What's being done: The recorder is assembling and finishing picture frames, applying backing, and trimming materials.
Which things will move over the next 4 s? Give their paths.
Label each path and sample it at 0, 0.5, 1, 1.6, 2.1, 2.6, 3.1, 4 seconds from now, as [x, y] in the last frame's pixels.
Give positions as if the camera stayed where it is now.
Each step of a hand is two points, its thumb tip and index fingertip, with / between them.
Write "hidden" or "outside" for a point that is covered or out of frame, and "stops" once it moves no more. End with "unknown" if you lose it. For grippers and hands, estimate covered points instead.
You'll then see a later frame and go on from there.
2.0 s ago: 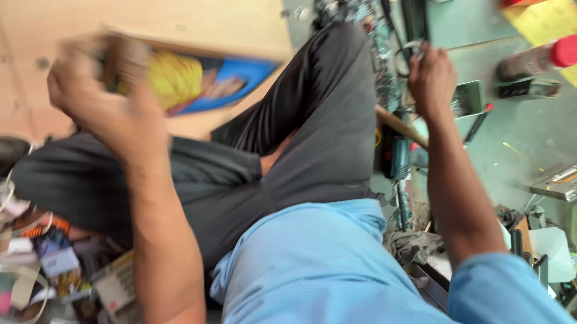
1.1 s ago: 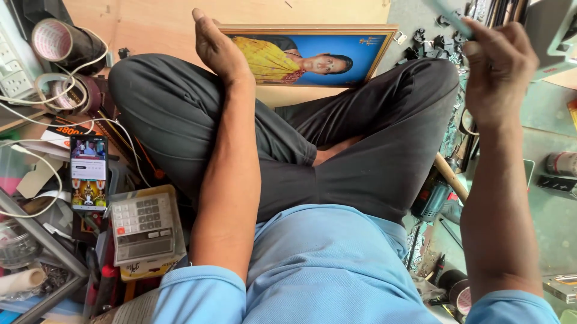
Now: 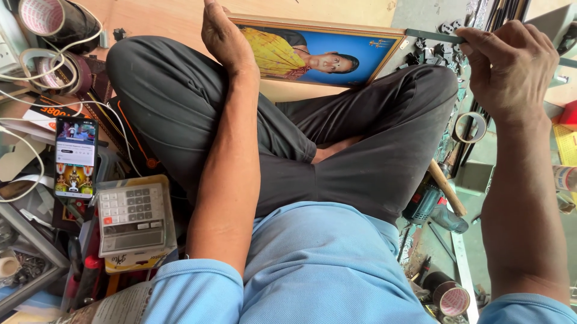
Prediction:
gold-framed portrait photo: [311, 54] [309, 56] [321, 57] [310, 57] [312, 53] [319, 54] [314, 45] [340, 52]
short black edging strip: [482, 43] [440, 39] [344, 24] [330, 23] [318, 22] [316, 26] [320, 21] [339, 30]
left hand: [207, 3]/[230, 20] [213, 10]/[229, 21] [276, 5]/outside [246, 6]/[241, 2] [221, 8]/[230, 2] [224, 12]/[235, 6] [219, 12]/[232, 15] [339, 32]/[336, 21]
right hand: [472, 53]/[466, 42] [414, 35]/[406, 32] [323, 24]/[317, 23] [282, 20]/[276, 18] [367, 35]/[356, 22] [396, 32]/[396, 24] [398, 31]/[395, 25] [421, 49]/[411, 37]

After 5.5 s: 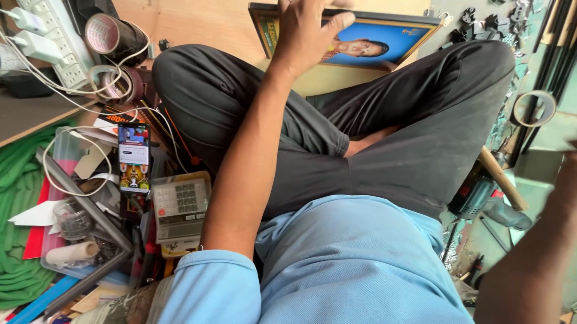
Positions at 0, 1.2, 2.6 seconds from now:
short black edging strip: [352, 14] [327, 21] [342, 27]
wooden-handled hammer: [494, 169] hidden [488, 147]
left hand: [350, 15]/[338, 2] [342, 21]/[337, 19] [339, 25]/[332, 24]
right hand: outside/[575, 137] [344, 14]/[349, 20] [474, 155]/[480, 142]

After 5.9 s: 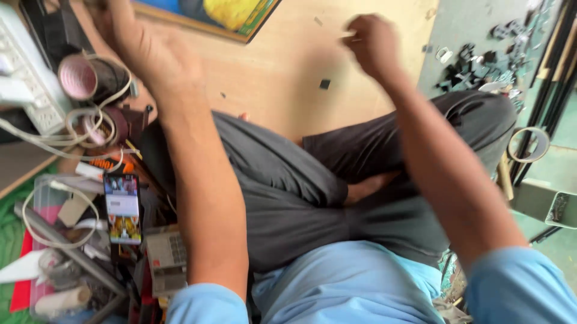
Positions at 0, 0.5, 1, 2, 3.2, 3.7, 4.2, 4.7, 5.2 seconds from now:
gold-framed portrait photo: [207, 13] outside outside outside [322, 8] [319, 13] [314, 16] stops
thin black tape roll: [528, 145] [528, 145] [528, 145] [528, 145] [528, 145] [528, 145] [538, 126] [534, 120] [534, 120]
right hand: [341, 41]/[350, 29] [334, 16]/[339, 15] [387, 18]/[386, 17] [426, 18]/[421, 16] outside/[576, 122] outside [570, 101]/outside [571, 106]/[573, 102] outside

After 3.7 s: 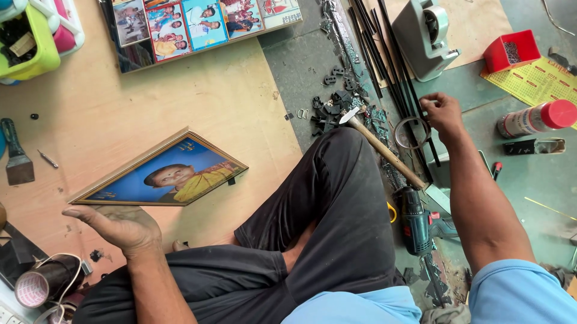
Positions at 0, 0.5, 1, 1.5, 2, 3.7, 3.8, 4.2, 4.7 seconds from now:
gold-framed portrait photo: [167, 176] [167, 178] [167, 178] [166, 179] [167, 178] [212, 196] [205, 199] [187, 214] [191, 213]
long black edging strip: [410, 86] [398, 78] [399, 72] [398, 72] [399, 72] hidden hidden [339, 152] [351, 151]
thin black tape roll: [412, 132] [394, 128] [383, 123] stops
left hand: [69, 215]/[75, 174] [70, 221]/[74, 179] [72, 221]/[72, 181] [70, 220]/[75, 180] [69, 220]/[73, 181] [143, 201]/[158, 207] [133, 200]/[150, 210] [123, 214]/[141, 210] [126, 211]/[144, 209]
right hand: [423, 100]/[422, 100] [396, 104]/[398, 97] [402, 105]/[402, 101] [412, 109]/[414, 104] [409, 102]/[409, 96] unknown

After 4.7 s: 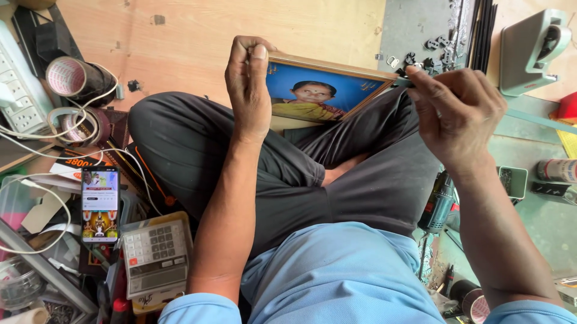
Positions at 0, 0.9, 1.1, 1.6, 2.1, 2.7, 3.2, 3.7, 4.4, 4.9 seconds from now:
gold-framed portrait photo: [317, 90] [301, 90] [287, 89] [296, 93] [301, 91] [319, 85] [315, 89] [360, 94] [385, 95] [347, 86]
long black edging strip: [523, 116] [456, 86] [434, 84] [436, 77] [442, 74] [484, 72] [443, 66] [512, 76] [497, 72] [468, 65]
yellow-handled scissors: [477, 193] [477, 193] [477, 193] [477, 193] [477, 193] [477, 193] [477, 193] [477, 193] [477, 193] [457, 195]
left hand: [259, 48]/[272, 57] [232, 83]/[265, 18] [237, 83]/[267, 18] [238, 55]/[269, 21] [246, 42]/[275, 29] [243, 48]/[271, 51] [277, 61]/[274, 62] [392, 54]/[404, 37] [405, 70]/[419, 63] [399, 64]/[410, 56]
right hand: [412, 89]/[411, 73] [321, 63]/[317, 56] [285, 60]/[283, 44] [268, 65]/[267, 31] [293, 58]/[281, 35] [394, 62]/[386, 60] [391, 69]/[383, 63] [399, 79]/[394, 70] [466, 160]/[468, 161] [429, 176]/[438, 171]

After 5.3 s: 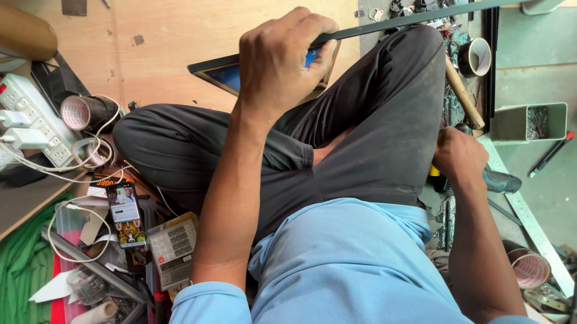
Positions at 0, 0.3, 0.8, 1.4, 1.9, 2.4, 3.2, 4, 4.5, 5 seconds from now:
gold-framed portrait photo: [266, 72] [262, 74] [262, 76] [241, 74] [233, 83] [229, 81] [229, 83] [229, 89] [280, 81] [280, 82]
long black edging strip: [415, 19] [408, 20] [415, 20] outside [403, 20] [387, 34] [409, 40] stops
yellow-handled scissors: [437, 162] [456, 132] [408, 127] [410, 138] [356, 139] [336, 95] [447, 100] hidden hidden hidden
left hand: [333, 38]/[330, 31] [332, 37]/[325, 34] [336, 39]/[328, 32] [336, 40]/[333, 33] [323, 37]/[320, 34] [326, 41]/[321, 38] [324, 48]/[319, 41] [307, 44]/outside [311, 73]/[299, 48] [267, 68]/[258, 59]
right hand: [428, 143]/[441, 144] [457, 137]/[469, 139] [395, 160]/[420, 140] [420, 174]/[428, 153] [352, 182]/[349, 153] [335, 142]/[335, 113] [440, 126]/[453, 119] [333, 59]/[335, 44] [335, 56]/[334, 51] [380, 57]/[382, 36]

